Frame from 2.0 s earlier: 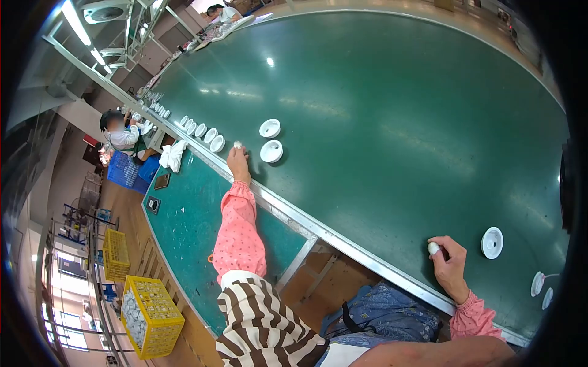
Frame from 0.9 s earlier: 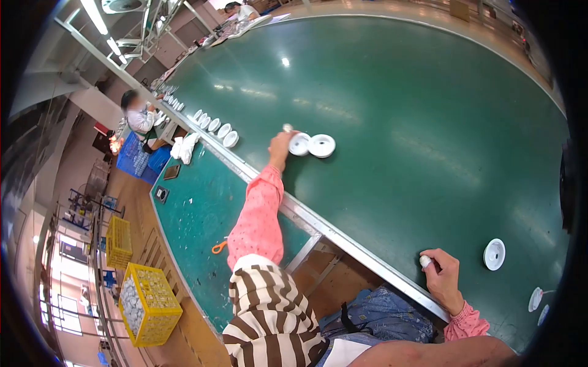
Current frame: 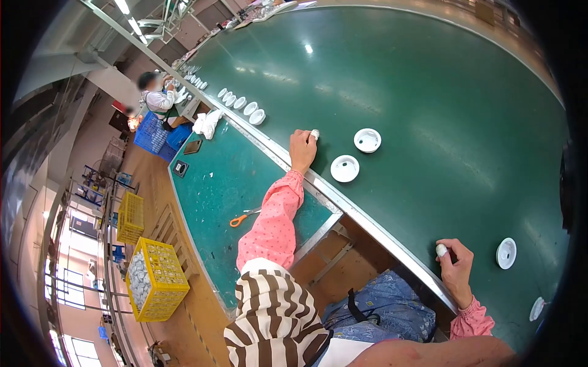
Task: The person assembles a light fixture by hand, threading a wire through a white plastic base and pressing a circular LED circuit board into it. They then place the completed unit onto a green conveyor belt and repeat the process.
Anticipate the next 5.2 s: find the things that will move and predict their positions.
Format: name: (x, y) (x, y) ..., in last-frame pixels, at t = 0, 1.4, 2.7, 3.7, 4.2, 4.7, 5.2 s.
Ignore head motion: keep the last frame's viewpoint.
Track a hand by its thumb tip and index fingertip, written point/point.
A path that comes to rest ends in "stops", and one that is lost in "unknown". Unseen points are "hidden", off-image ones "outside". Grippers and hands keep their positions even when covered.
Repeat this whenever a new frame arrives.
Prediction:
left hand: (312, 135)/(312, 135) (258, 92)/(245, 88) (300, 137)/(301, 133) (301, 137)/(302, 135) (303, 142)/(303, 138) (310, 148)/(311, 143) (310, 148)/(312, 145)
right hand: (443, 248)/(440, 246) (445, 246)/(441, 243) (443, 249)/(440, 246) (446, 245)/(443, 242) (445, 259)/(447, 252) stops

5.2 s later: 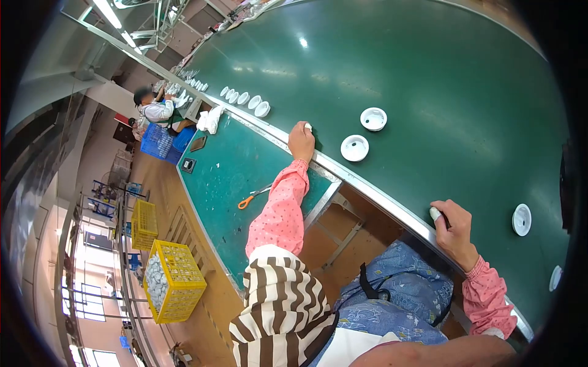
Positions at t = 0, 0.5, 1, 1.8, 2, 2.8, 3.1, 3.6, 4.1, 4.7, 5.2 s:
left hand: (305, 127)/(307, 124) (306, 127)/(307, 124) (287, 110)/(278, 102) (296, 113)/(292, 112) (298, 114)/(294, 113) (297, 112)/(295, 114) (297, 112)/(295, 114) (298, 113)/(296, 114) (299, 115)/(297, 115) (255, 80)/(241, 79) (229, 79)/(216, 81)

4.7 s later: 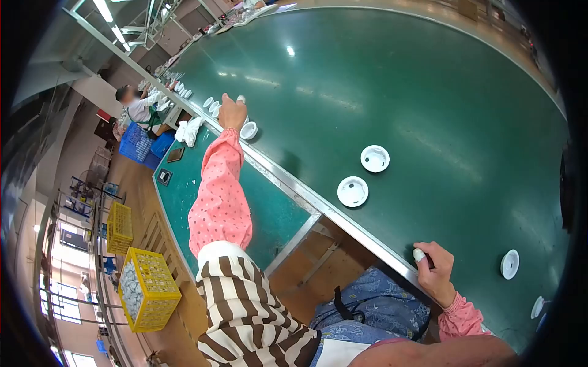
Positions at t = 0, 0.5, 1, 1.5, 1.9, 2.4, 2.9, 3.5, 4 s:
left hand: (237, 97)/(222, 93) (210, 93)/(196, 93) (220, 99)/(209, 97) (266, 131)/(256, 126) (271, 139)/(266, 135) stops

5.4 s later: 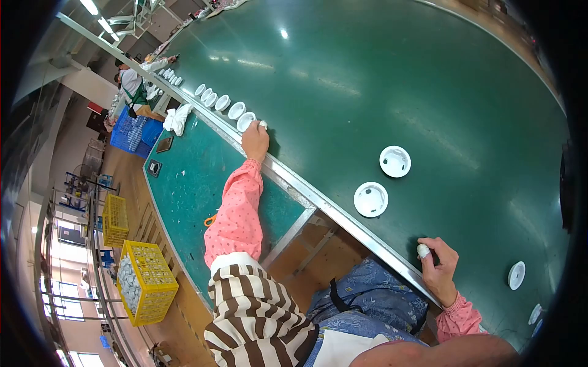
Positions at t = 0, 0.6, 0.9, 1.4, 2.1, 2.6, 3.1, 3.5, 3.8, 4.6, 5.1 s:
bunch of wired LED boards: hidden (220, 43) (220, 43) (220, 43) (229, 53) (241, 55) (345, 59) (491, 167) (517, 241) (527, 242) (527, 242)
LED board with white wire: hidden hidden hidden hidden hidden hidden (297, 81) (426, 99) (487, 143) (518, 182) (517, 173)
LED board with white wire: hidden hidden hidden hidden hidden hidden hidden (454, 120) (504, 238) stops
LED board with white wire: hidden hidden hidden hidden hidden hidden (309, 69) (464, 129) (513, 195) (533, 237) (533, 237)
left hand: (260, 122)/(259, 123) (216, 86)/(200, 82) (215, 85)/(203, 79) (219, 78)/(206, 79) (233, 68)/(219, 69) (246, 68)/(236, 68) (345, 67)/(328, 55) (488, 161)/(486, 135) (520, 232)/(529, 208) (509, 177)/(510, 172) (510, 170)/(511, 168)
right hand: (424, 249)/(423, 243) (434, 228)/(432, 218) (410, 153)/(406, 143) (362, 99)/(361, 95) (352, 87)/(350, 86) (352, 88)/(350, 88) (434, 124)/(429, 123) (505, 256)/(503, 249) (507, 294)/(506, 289) (485, 320)/(488, 314) (519, 294)/(527, 285)

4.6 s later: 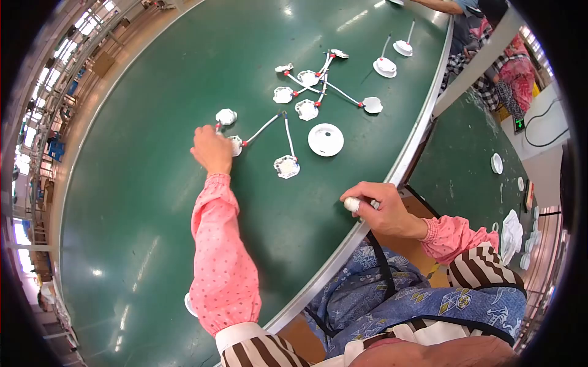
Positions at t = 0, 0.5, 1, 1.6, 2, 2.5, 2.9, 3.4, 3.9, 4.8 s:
LED board with white wire: (226, 117) (207, 141) (247, 224) (259, 239) (275, 208) (259, 219) (236, 219) (262, 160) (236, 191) (457, 162)
LED board with white wire: (234, 145) (234, 145) (234, 145) (234, 145) (234, 145) (234, 145) (234, 145) (257, 144) (235, 184) hidden
LED board with white wire: (287, 166) (287, 166) (287, 166) (287, 166) (287, 166) (287, 166) (287, 166) (324, 171) (357, 175) (476, 191)
LED board with white wire: (307, 110) (307, 110) (263, 159) (286, 192) (295, 204) (311, 212) (333, 195) (362, 173) (419, 182) (476, 193)
LED board with white wire: (283, 95) (283, 95) (254, 137) (262, 178) hidden hidden hidden (327, 216) (331, 219) (473, 187)
left hand: (218, 136)/(214, 132) (197, 171)/(197, 166) (249, 258)/(246, 248) (261, 269)/(258, 264) (259, 237)/(256, 228) (254, 250)/(250, 240) (248, 250)/(238, 236) (264, 170)/(250, 159) (258, 203)/(248, 202) (459, 183)/(461, 166)
right hand: (352, 203)/(346, 200) (339, 131)/(330, 118) (270, 160)/(260, 153) (276, 180)/(263, 175) (303, 207)/(289, 190) (333, 233)/(304, 216) (315, 215)/(311, 205) (322, 206)/(325, 200) (335, 217)/(333, 207) (479, 191)/(480, 188)

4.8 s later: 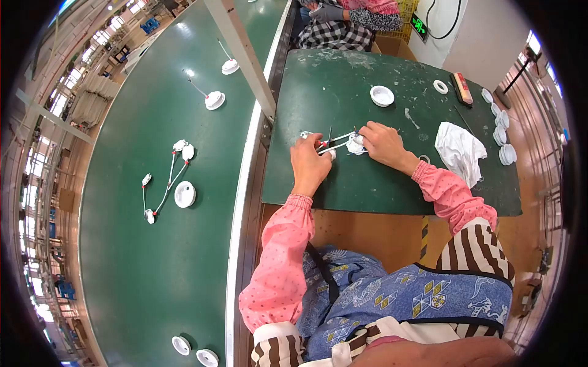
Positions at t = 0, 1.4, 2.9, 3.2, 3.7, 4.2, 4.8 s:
white round plastic base: (208, 358) (208, 358) (208, 358) (214, 306) (214, 307) (216, 307) (227, 299)
LED board with white wire: (358, 142) (394, 157) stops
LED board with white wire: (360, 139) (276, 252) (228, 269) (212, 281) (213, 309) (217, 308) (225, 304)
left hand: (327, 152)/(318, 136) (274, 263)/(287, 266) (230, 322)/(201, 327) (227, 317)/(195, 313) (229, 315)/(195, 307) (232, 316)/(193, 306) (242, 308)/(203, 297)
right hand: (364, 139)/(364, 135) (275, 252)/(274, 250) (229, 268)/(223, 266) (211, 280)/(210, 277) (213, 308)/(209, 306) (225, 302)/(216, 303) (234, 298)/(226, 300)

